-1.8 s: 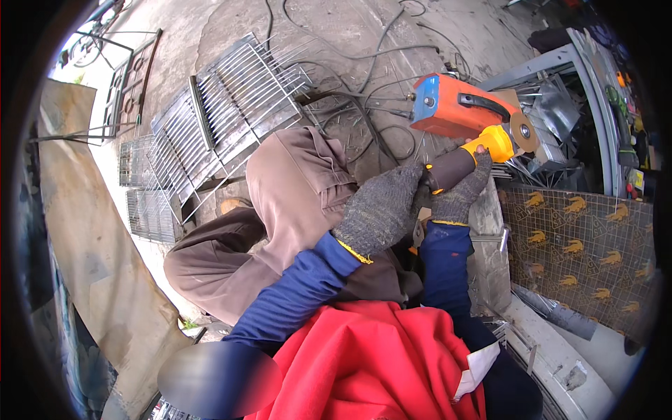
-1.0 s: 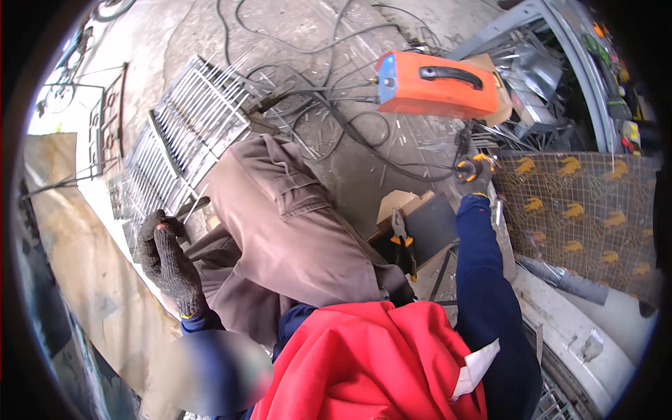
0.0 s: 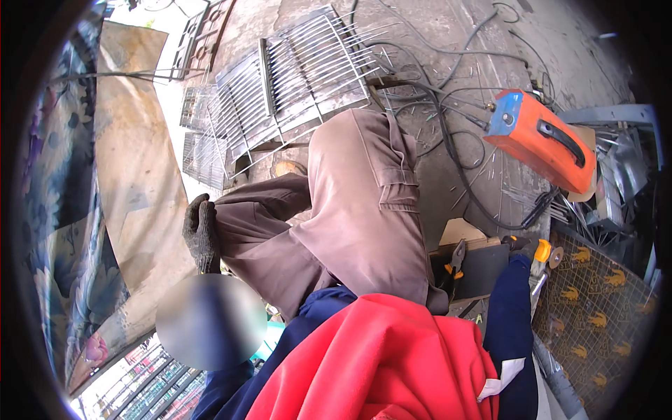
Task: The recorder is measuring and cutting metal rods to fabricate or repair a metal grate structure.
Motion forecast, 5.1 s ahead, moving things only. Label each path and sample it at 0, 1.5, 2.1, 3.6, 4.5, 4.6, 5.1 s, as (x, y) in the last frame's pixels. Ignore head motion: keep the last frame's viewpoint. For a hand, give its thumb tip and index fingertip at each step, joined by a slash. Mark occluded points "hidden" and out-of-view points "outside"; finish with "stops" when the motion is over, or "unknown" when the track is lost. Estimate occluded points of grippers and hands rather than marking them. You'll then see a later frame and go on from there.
yellow and black angle grinder: (537, 251) (542, 242) (454, 280) hidden hidden hidden hidden
metal rod grate: (294, 84) (294, 84) (286, 94) (302, 77) stops
left hand: (205, 205)/(204, 197) (200, 175)/(206, 171) (226, 154)/(228, 157) (234, 144)/(242, 143) (232, 155)/(236, 148) (233, 157)/(238, 148) (232, 140)/(236, 141)
right hand: (535, 227)/(529, 225) (511, 267)/(507, 265) (344, 76)/(345, 65) (319, 85)/(319, 76) (394, 61)/(404, 57) (396, 61)/(406, 60) (388, 65)/(403, 65)

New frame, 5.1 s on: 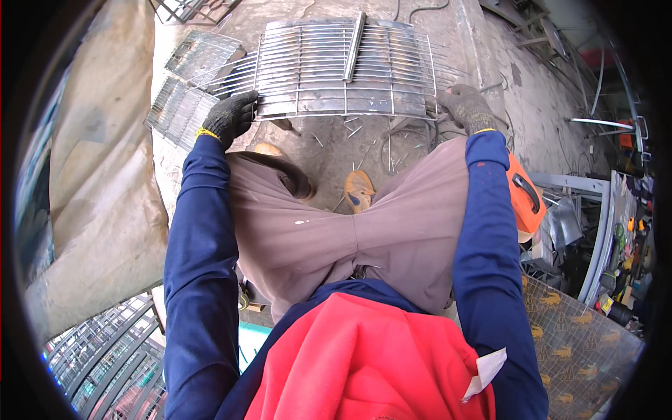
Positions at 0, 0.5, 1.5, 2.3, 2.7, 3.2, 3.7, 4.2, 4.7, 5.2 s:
left hand: (251, 96)/(255, 98) (261, 98)/(256, 106) (257, 105)/(257, 107) (262, 98)/(257, 106) (262, 97)/(258, 106) (263, 96)/(258, 106) (263, 97)/(259, 107) (256, 107)/(260, 103) (243, 96)/(228, 112) (167, 187)/(168, 176)
right hand: (438, 97)/(446, 102) (427, 95)/(431, 92) (423, 88)/(427, 87) (423, 87)/(427, 86) (422, 87)/(426, 85) (424, 87)/(429, 86) (423, 87)/(427, 84) (423, 90)/(427, 85) (501, 79)/(494, 80) (446, 169)/(441, 172)

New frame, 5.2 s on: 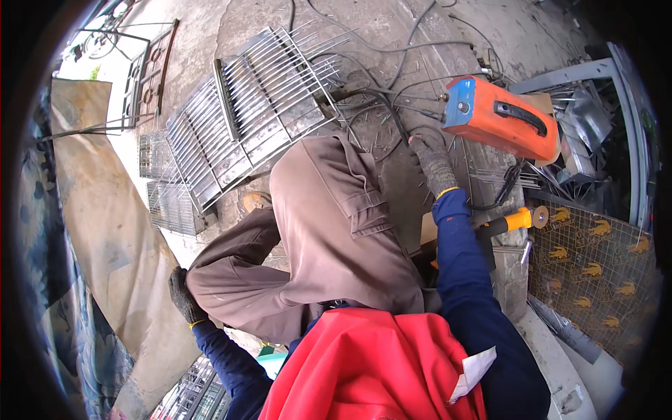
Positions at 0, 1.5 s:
left hand: (184, 279)/(181, 271) (182, 213)/(186, 204)
right hand: (412, 139)/(411, 142) (392, 71)/(393, 66)

